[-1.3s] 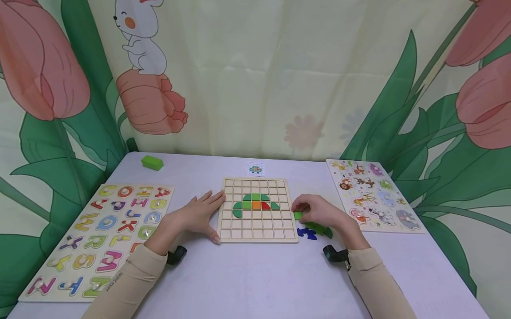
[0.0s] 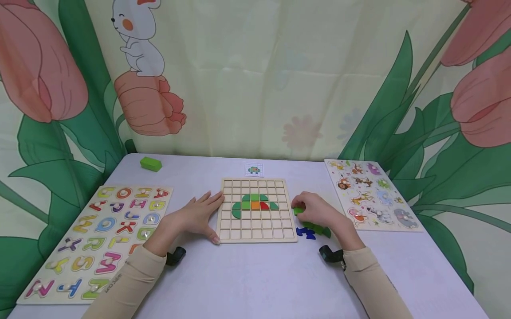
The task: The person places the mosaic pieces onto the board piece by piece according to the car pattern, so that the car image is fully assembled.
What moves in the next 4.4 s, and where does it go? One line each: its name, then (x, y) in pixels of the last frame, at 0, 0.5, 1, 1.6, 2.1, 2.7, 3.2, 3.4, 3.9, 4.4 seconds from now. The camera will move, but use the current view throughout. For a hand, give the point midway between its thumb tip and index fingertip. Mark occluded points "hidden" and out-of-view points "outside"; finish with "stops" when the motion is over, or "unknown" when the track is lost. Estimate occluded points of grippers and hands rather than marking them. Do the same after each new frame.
light green square tile: (298, 211) (296, 209) (283, 208) (267, 213) (260, 214) (248, 214) stops
right hand: (298, 214) (296, 213) (281, 212) (266, 216) (259, 218) (247, 217) (245, 217) (245, 217) (249, 214) (262, 210)

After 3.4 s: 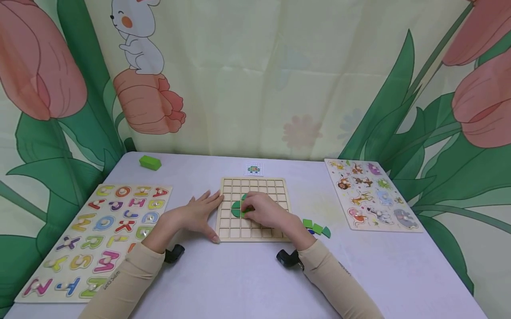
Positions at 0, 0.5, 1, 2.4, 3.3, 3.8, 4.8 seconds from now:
light green square tile: (307, 223) (307, 223) (307, 223) (307, 223) (304, 217) (303, 215) (290, 213)
right hand: (244, 216) (248, 214) (261, 210) (301, 216) (305, 217) (303, 217) (293, 215)

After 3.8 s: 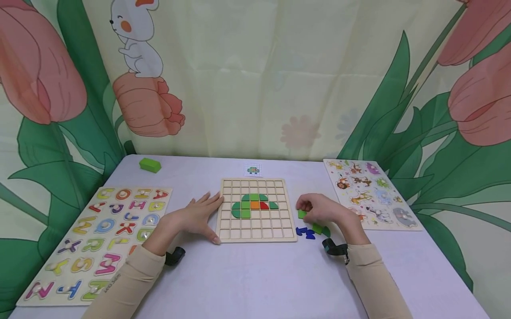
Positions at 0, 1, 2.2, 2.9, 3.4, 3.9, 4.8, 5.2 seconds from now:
light green square tile: (303, 214) (290, 213) (266, 214) (255, 214) stops
right hand: (303, 217) (293, 215) (269, 217) (257, 217) (255, 215) (258, 216) (279, 211) (293, 212)

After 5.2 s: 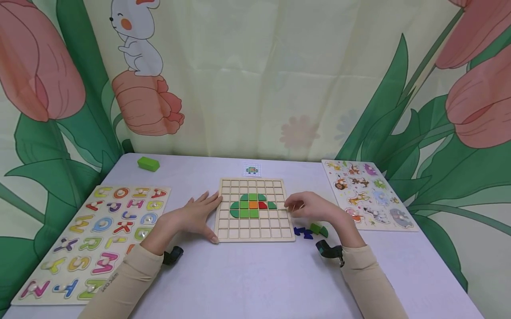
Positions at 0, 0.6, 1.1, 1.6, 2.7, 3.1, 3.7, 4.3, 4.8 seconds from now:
light green square tile: (315, 229) (315, 229) (315, 227) (313, 224) (304, 212) (299, 212) (289, 212) (276, 213) (268, 214)
right hand: (291, 212) (304, 220) (313, 227) (312, 225) (305, 214) (302, 215) (291, 214) (279, 215) (271, 216)

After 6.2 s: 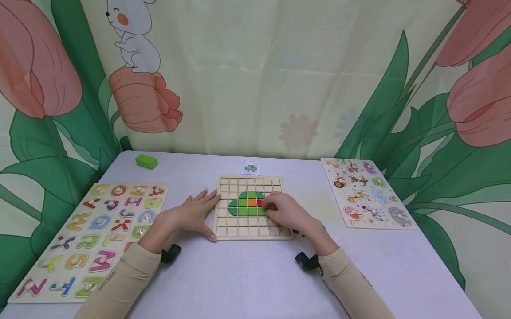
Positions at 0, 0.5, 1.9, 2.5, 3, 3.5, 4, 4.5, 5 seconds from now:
dark green quarter-circle tile: hidden hidden (321, 229) (313, 223) (307, 219) (300, 217) (295, 218) stops
right hand: (267, 213) (281, 207) (325, 231) (317, 225) (312, 221) (305, 217) (295, 220) stops

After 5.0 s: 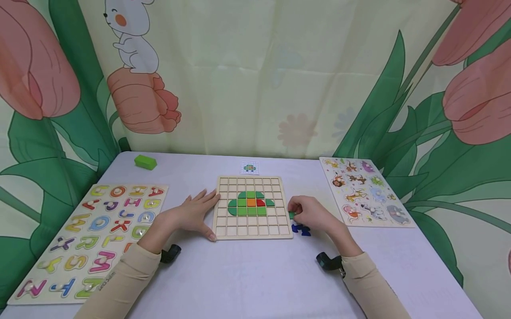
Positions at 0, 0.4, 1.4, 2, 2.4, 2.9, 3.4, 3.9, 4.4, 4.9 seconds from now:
dark green quarter-circle tile: (291, 215) (292, 213) (292, 214) (292, 213) (291, 212) (289, 209) (279, 210) (272, 210) stops
right hand: (295, 216) (293, 215) (292, 216) (293, 216) (295, 213) (292, 207) (283, 208) (275, 207) (273, 210) (272, 212)

